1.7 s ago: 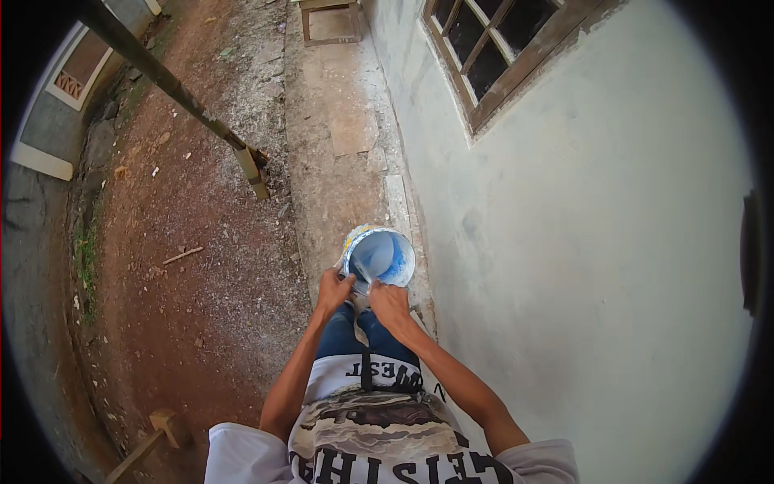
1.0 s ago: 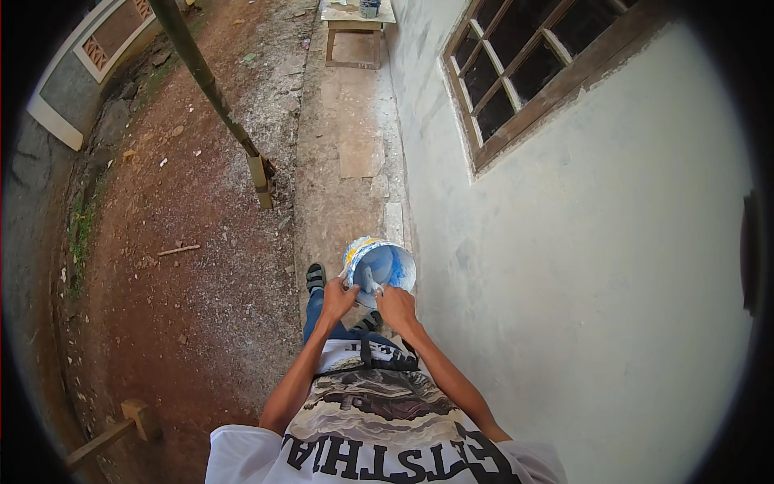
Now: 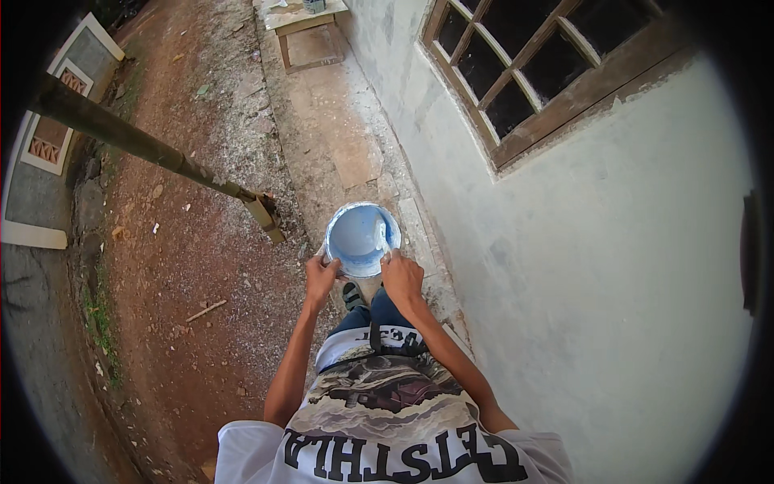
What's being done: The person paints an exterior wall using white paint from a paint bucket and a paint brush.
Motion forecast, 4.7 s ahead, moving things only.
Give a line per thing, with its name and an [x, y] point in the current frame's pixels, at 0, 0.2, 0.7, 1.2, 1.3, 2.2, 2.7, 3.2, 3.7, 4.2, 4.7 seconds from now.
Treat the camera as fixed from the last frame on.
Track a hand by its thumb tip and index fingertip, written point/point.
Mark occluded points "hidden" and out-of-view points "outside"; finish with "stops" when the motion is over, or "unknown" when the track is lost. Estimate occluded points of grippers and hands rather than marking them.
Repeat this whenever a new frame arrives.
white and blue paint bucket: [363, 238] [372, 224] [373, 165] [373, 128] [372, 125] [362, 80] [342, 73] [331, 75] [332, 79] stops
white paint brush: [382, 237] [379, 220] [383, 151] [370, 126] [373, 119] [353, 74] [352, 54] [351, 59] [343, 39] [352, 47] [344, 73]
left hand: [339, 261]/[341, 254] [346, 246]/[348, 241] [349, 182]/[350, 177] [353, 145]/[352, 142] [352, 144]/[352, 142] [338, 91]/[339, 92] [321, 82]/[323, 85] [314, 85]/[316, 88] stops
right hand: [385, 258]/[393, 260] [376, 242]/[385, 242] [384, 166]/[391, 168] [382, 131]/[387, 137] [387, 124]/[392, 130] [360, 72]/[362, 81] [374, 60]/[368, 67] [364, 72]/[365, 76] [352, 50]/[357, 54] [359, 59]/[359, 64] [356, 77]/[362, 81]

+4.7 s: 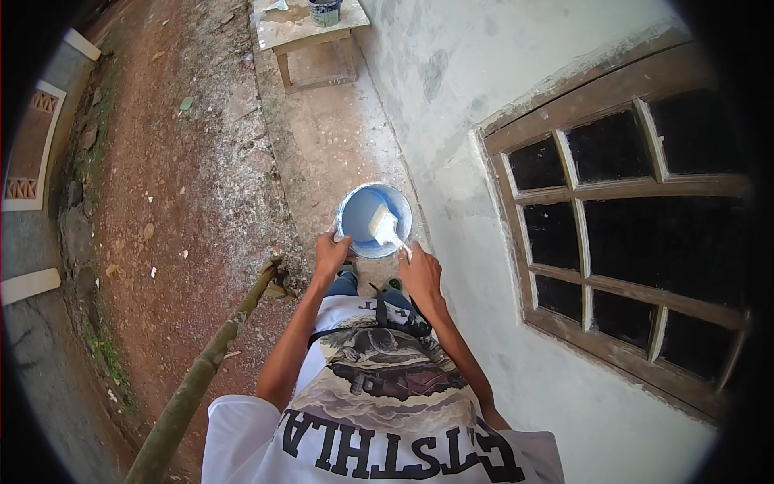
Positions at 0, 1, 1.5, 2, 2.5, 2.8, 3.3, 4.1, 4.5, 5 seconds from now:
white and blue paint bucket: [373, 219] [368, 209] [373, 192] [390, 205] [378, 213] [381, 214] [382, 215] [371, 211] [365, 209] [351, 176]
white paint brush: [388, 231] [382, 212] [411, 199] [397, 209] [388, 208] [379, 215] [382, 213] [368, 208] [367, 209] [355, 169]
left hand: [349, 237]/[347, 231] [341, 230]/[340, 219] [341, 227]/[342, 210] [357, 239]/[354, 219] [350, 236]/[346, 223] [355, 238]/[350, 227] [356, 233]/[351, 224] [344, 225]/[339, 213] [340, 226]/[336, 217] [327, 192]/[324, 186]
right hand: [406, 250]/[412, 247] [400, 233]/[404, 236] [432, 238]/[442, 239] [401, 234]/[411, 234] [392, 232]/[398, 233] [387, 241]/[388, 232] [383, 237]/[387, 231] [376, 226]/[384, 229] [369, 227]/[374, 230] [364, 183]/[373, 190]

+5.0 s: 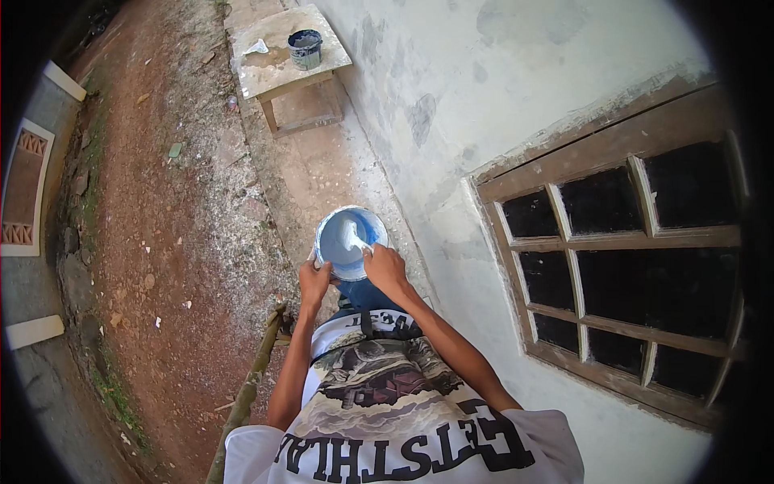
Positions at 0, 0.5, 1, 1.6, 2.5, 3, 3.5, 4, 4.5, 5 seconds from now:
white and blue paint bucket: [351, 242] [340, 201] [329, 175] [314, 140] [323, 145] [346, 164] [361, 181] [377, 191] [369, 183] [372, 187]
white paint brush: [354, 238] [334, 208] [328, 181] [321, 139] [312, 136] [331, 162] [365, 177] [384, 191] [363, 183] [386, 180]
left hand: [329, 262]/[325, 253] [317, 221]/[314, 215] [307, 197]/[305, 199] [288, 155]/[288, 155] [294, 141]/[299, 141] [318, 160]/[319, 161] [333, 185]/[335, 182] [347, 198]/[347, 190] stops
right hand: [365, 252]/[373, 257] [347, 214]/[356, 220] [335, 193]/[343, 197] [321, 147]/[329, 157] [314, 144]/[315, 156] [334, 171]/[337, 182] [382, 203]/[374, 210] [380, 206]/[385, 214] [380, 203]/[377, 211] [399, 209]/[403, 213]

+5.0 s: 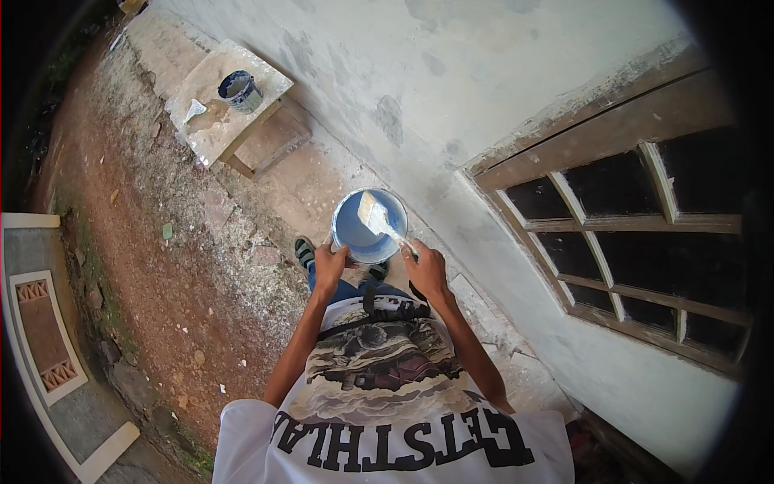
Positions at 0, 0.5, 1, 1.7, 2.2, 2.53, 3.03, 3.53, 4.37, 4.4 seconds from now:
right hand: [404, 248]/[410, 247] [414, 259]/[421, 256] [390, 245]/[399, 246] [396, 242]/[400, 238] [414, 266]/[420, 258] [417, 260]/[421, 258] [425, 250]/[417, 255] [413, 242]/[423, 242] [382, 236]/[388, 238] [382, 237]/[387, 238]

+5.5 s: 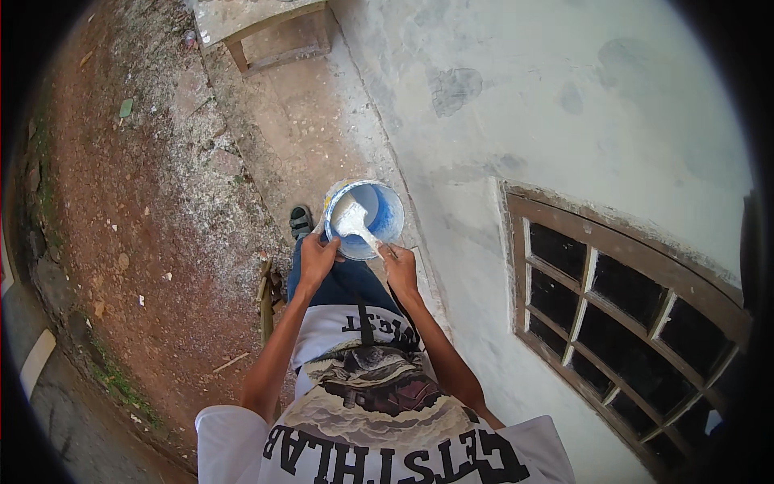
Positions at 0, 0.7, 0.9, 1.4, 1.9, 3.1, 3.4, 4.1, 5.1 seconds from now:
white and blue paint bucket: [364, 219] [356, 201] [366, 201] [363, 200] [356, 214] [359, 212] stops
white paint brush: [357, 225] [390, 209] [390, 213] [392, 210] [405, 208] [408, 207] [409, 193] [406, 193] [403, 187]
left hand: [336, 238]/[331, 225] [339, 222]/[337, 212] [350, 218]/[346, 210] [351, 212]/[348, 211] [344, 225]/[342, 219] stops
right hand: [381, 243]/[379, 254] [405, 236]/[396, 241] [400, 236]/[396, 240] [400, 228]/[395, 230] [409, 214]/[404, 216] [411, 217]/[405, 217] [412, 201]/[407, 200] [409, 202]/[403, 202] [405, 196]/[399, 194]

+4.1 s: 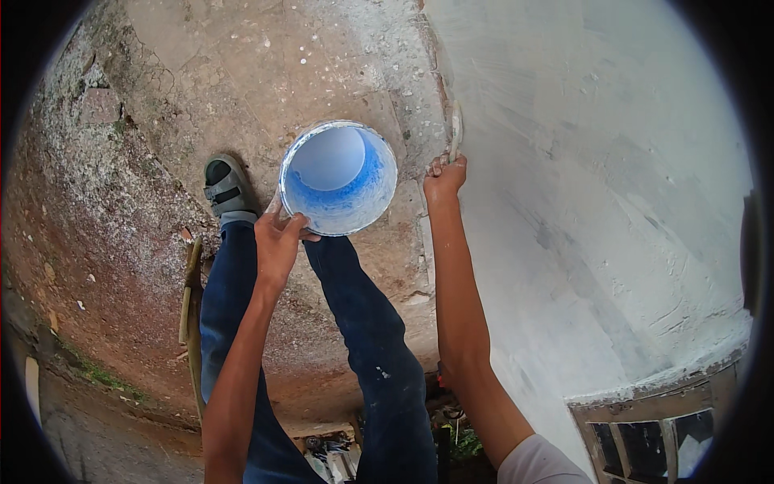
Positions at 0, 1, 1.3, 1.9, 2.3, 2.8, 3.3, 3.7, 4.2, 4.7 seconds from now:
white and blue paint bucket: [339, 178] [340, 175] [343, 172] [327, 165] [336, 160] [341, 163] [336, 162] [341, 165] stops
white paint brush: [456, 131] [451, 116] [446, 98] [390, 180] [348, 157] [323, 181] [430, 165] [453, 149] stops
left hand: [304, 216]/[298, 190] [304, 212]/[302, 191] [314, 207]/[312, 184] [296, 199]/[291, 182] [305, 199]/[299, 195] [308, 198]/[303, 193] [303, 194]/[296, 174] [310, 198]/[299, 174] [317, 201]/[311, 180] [313, 200]/[307, 183]
right hand: [460, 150]/[448, 150] [455, 136]/[442, 130] [461, 112]/[451, 108] [418, 232]/[420, 238] [347, 186]/[358, 190] [338, 196]/[345, 194] [443, 207]/[430, 211] [457, 163]/[450, 164] stops

